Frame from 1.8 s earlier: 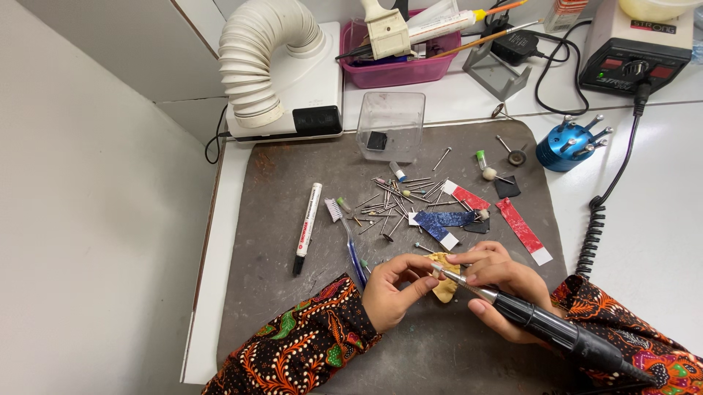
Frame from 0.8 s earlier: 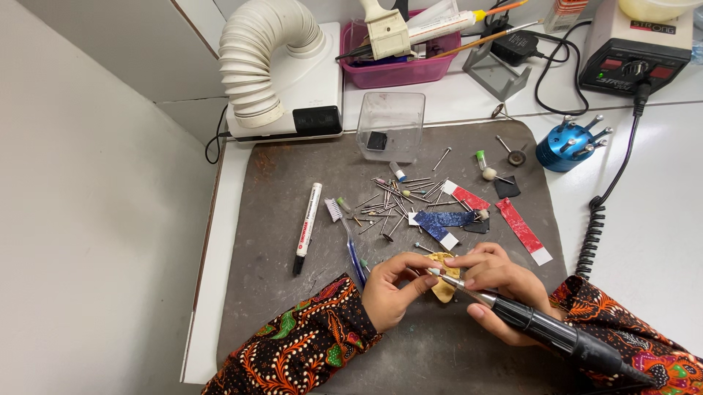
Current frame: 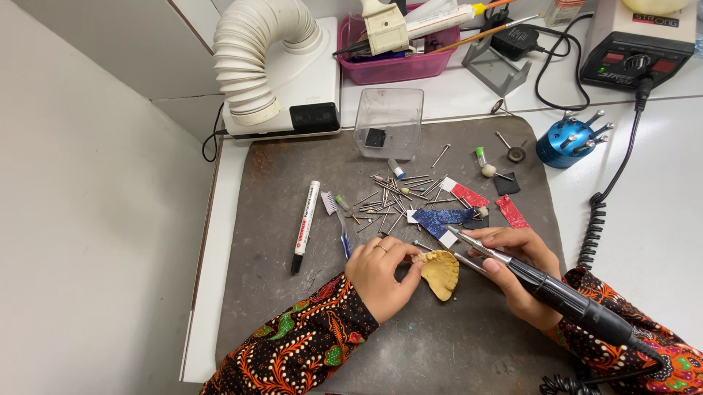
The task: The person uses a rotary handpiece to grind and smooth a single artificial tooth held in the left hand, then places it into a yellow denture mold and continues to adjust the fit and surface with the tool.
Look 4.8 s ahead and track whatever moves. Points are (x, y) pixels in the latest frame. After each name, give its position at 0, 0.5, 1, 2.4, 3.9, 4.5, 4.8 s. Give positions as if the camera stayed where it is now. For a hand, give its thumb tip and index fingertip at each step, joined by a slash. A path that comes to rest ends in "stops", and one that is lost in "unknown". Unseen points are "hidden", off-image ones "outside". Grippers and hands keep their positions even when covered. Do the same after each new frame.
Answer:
black rotary handpiece: (552, 293) (554, 293) (555, 294) (508, 297) (497, 314) (494, 324) (492, 325)
small white artificial tooth: (418, 259) (419, 261) (419, 261) (426, 266) (428, 279) hidden hidden
left hand: (418, 263)/(416, 255) (422, 265)/(418, 257) (420, 267)/(419, 254) (418, 269)/(422, 251) (437, 288)/(431, 257) (436, 295)/(438, 266) (435, 295)/(437, 268)
right hand: (488, 260)/(488, 242) (488, 261)/(487, 242) (488, 261)/(488, 242) (454, 278)/(458, 253) (459, 291)/(471, 277) (465, 297)/(471, 286) (464, 300)/(471, 287)

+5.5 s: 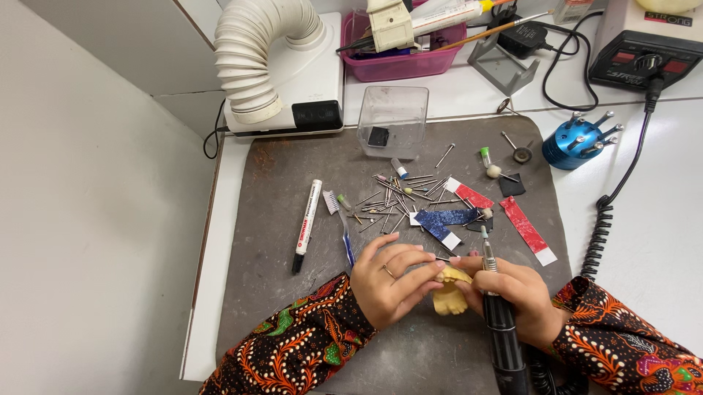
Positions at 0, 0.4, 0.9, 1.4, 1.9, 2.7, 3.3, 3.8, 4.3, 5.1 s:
black rotary handpiece: (501, 324) (506, 316) (513, 311) (536, 297) (536, 296) (537, 295) (536, 301) (512, 327) (511, 341) (500, 313)
yellow denture mold: (451, 290) (451, 293) (451, 294) (443, 283) (459, 318) (461, 318) (450, 284) (448, 283) (451, 286) (445, 292)
small white artificial tooth: (440, 276) (439, 276) (437, 272) (409, 254) (412, 285) (414, 286) (432, 275) (430, 289) (431, 299) (435, 271)
left hand: (438, 287)/(440, 264) (437, 286)/(437, 265) (439, 283)/(438, 262) (407, 266)/(419, 246) (409, 313)/(419, 276) (412, 313)/(422, 281) (435, 286)/(436, 264) (439, 300)/(438, 263) (438, 307)/(441, 274) (429, 281)/(436, 261)
right hand: (461, 288)/(478, 279) (461, 280)/(478, 275) (465, 274)/(480, 267) (487, 254)/(493, 250) (487, 250)/(492, 243) (486, 252)/(491, 245) (477, 278)/(481, 260) (467, 299)/(490, 288) (468, 308)/(494, 299) (457, 279)/(465, 268)

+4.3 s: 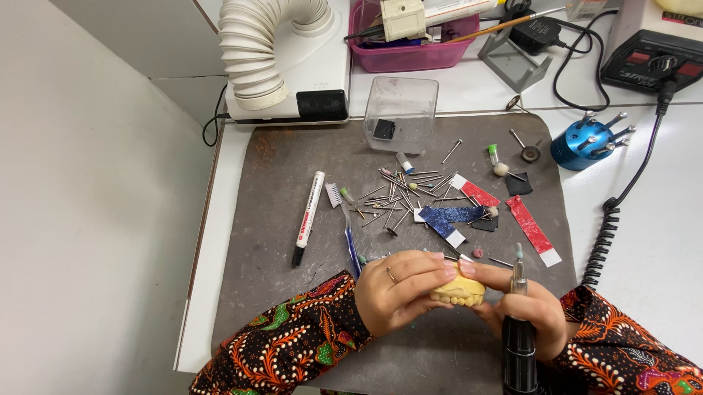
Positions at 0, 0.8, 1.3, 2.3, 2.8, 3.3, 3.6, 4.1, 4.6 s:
black rotary handpiece: (518, 342) (507, 313) (505, 308) (520, 275) (515, 264) (489, 280) (504, 289) (505, 311) (498, 309)
yellow denture mold: (459, 285) (451, 290) (450, 283) (437, 281) (438, 283) (439, 284) (441, 290) (441, 295) (443, 297)
small white artificial tooth: (439, 297) (443, 269) (435, 259) (422, 248) (430, 259) (430, 261) (430, 263) (424, 263) (430, 272)
blue articulating paper strip: (442, 226) (442, 226) (442, 226) (442, 226) (442, 226) (448, 230) (455, 229) (441, 255) (440, 257)
left hand: (446, 306)/(450, 272) (436, 279)/(444, 259) (432, 268)/(440, 253) (425, 257)/(425, 237) (435, 267)/(433, 251) (435, 267)/(430, 254) (435, 271)/(430, 255) (429, 272)/(423, 260) (431, 284)/(429, 267)
right hand: (475, 307)/(503, 299) (463, 277)/(472, 266) (463, 275)/(473, 264) (481, 239)/(493, 231) (481, 237)/(496, 224) (466, 254)/(478, 242) (467, 259)/(486, 249) (457, 287)/(469, 270) (451, 292)/(463, 275)

